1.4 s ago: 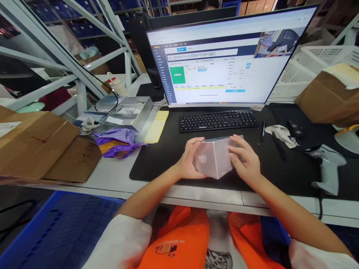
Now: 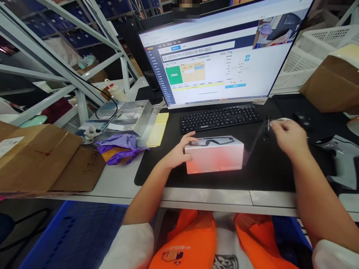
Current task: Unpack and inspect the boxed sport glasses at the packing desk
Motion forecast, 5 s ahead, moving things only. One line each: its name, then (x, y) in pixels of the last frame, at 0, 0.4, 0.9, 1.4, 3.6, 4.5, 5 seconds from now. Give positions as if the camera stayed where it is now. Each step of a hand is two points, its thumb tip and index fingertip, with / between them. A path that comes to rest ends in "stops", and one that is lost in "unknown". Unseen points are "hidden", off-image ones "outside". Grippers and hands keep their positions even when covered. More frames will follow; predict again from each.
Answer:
silver box sleeve with glasses print: (214, 155) (212, 154) (212, 160) (213, 156) (183, 152) stops
clear plastic wrap: (254, 143) (232, 157) (252, 154) (232, 140) (234, 148) (203, 149) (211, 137)
left hand: (195, 158)/(198, 144) (198, 152)/(198, 145) (205, 147)/(203, 153) (227, 125)/(219, 136) (235, 157)/(239, 126) (216, 155)/(211, 126) (177, 134)/(172, 120)
right hand: (271, 124)/(269, 128) (232, 170)/(232, 160) (251, 155)/(255, 159) (237, 148)/(233, 141) (229, 137)/(224, 118) (203, 153)/(195, 140) (212, 141)/(204, 138)

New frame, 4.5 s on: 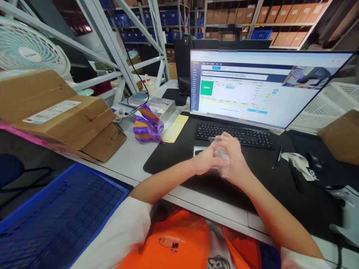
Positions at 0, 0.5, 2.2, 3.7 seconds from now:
clear plastic wrap: (220, 155) (229, 147) hidden hidden
purple mailer bag: (148, 126) (148, 126) outside hidden
left hand: (231, 163)/(229, 139) (197, 137)/(195, 124) outside/(348, 243) unknown
right hand: (218, 159)/(214, 146) (227, 151)/(221, 147) unknown

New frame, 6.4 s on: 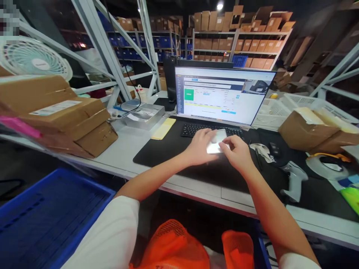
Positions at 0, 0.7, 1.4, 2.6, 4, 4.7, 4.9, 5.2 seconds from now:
silver box sleeve with glasses print: (216, 142) (219, 145) (189, 153) (173, 159) (141, 126) (144, 131) stops
black glasses case: hidden hidden (214, 155) (210, 161) (212, 149) (201, 137) (206, 139) (195, 123)
left hand: (216, 157)/(215, 130) (214, 163)/(216, 133) (183, 164)/(193, 145) (148, 168)/(157, 146) (156, 140)/(159, 130) (193, 135)/(194, 120) (195, 141)/(198, 121) (187, 128)/(174, 105)
right hand: (222, 143)/(225, 143) (231, 143)/(235, 151) (219, 153)/(223, 158) (213, 169)/(208, 152) (218, 162)/(235, 144) (217, 156)/(227, 138) (218, 157)/(225, 143) (214, 157)/(221, 146)

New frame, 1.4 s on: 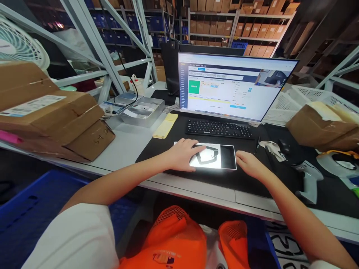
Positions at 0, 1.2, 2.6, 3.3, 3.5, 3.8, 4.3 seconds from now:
silver box sleeve with glasses print: (202, 156) (184, 163) (143, 125) (147, 131) stops
silver inner box tray: (228, 158) (225, 162) (222, 153) (222, 150) (224, 153) (226, 149) (214, 144)
black glasses case: (227, 157) (224, 163) (223, 149) (209, 135) (214, 137) (205, 121) (213, 174)
left hand: (194, 168)/(205, 147) (156, 175)/(166, 150) (164, 143)/(167, 131) (207, 137)/(204, 117) (210, 143)/(208, 118) (204, 130)/(184, 102) (201, 179)/(217, 159)
right hand: (234, 155)/(238, 160) (227, 172)/(221, 154) (231, 163)/(248, 143) (230, 157)/(239, 137) (230, 158)/(236, 142) (225, 157)/(231, 145) (224, 156)/(231, 144)

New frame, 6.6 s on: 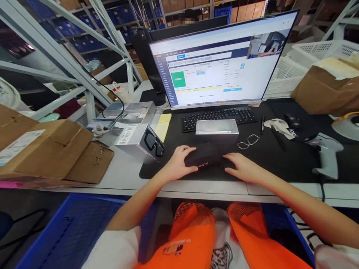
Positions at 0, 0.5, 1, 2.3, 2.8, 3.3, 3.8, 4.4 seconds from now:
black glasses case: (203, 156) (210, 157) (196, 159) (207, 161) (211, 158) (213, 149) (221, 156) (218, 157)
left hand: (197, 169)/(196, 150) (205, 174)/(203, 148) (189, 162)/(192, 151) (198, 167)/(195, 167) (201, 167)/(197, 167) (197, 160)/(193, 161) (206, 162)/(206, 167) (213, 174)/(207, 162)
right hand: (228, 167)/(223, 159) (232, 164)/(229, 159) (207, 174)/(211, 157) (198, 157)/(200, 160) (203, 158)/(205, 163) (234, 147)/(235, 155) (238, 156)/(241, 160) (209, 163)/(205, 161)

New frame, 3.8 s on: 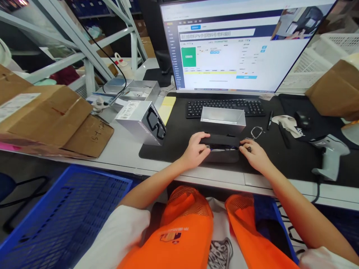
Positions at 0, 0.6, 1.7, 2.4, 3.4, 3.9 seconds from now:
clear lens insert frame: (256, 134) (256, 134) (256, 134) (256, 134) (251, 133) (226, 133)
grey drawstring pouch: hidden hidden hidden (310, 124) (278, 137) (278, 137)
left hand: (208, 148)/(207, 154) (213, 161)/(208, 149) (213, 159)/(210, 147) (207, 146)/(206, 140) (211, 146)/(208, 153) (209, 152)/(211, 141)
right hand: (241, 147)/(243, 152) (210, 150)/(206, 148) unknown

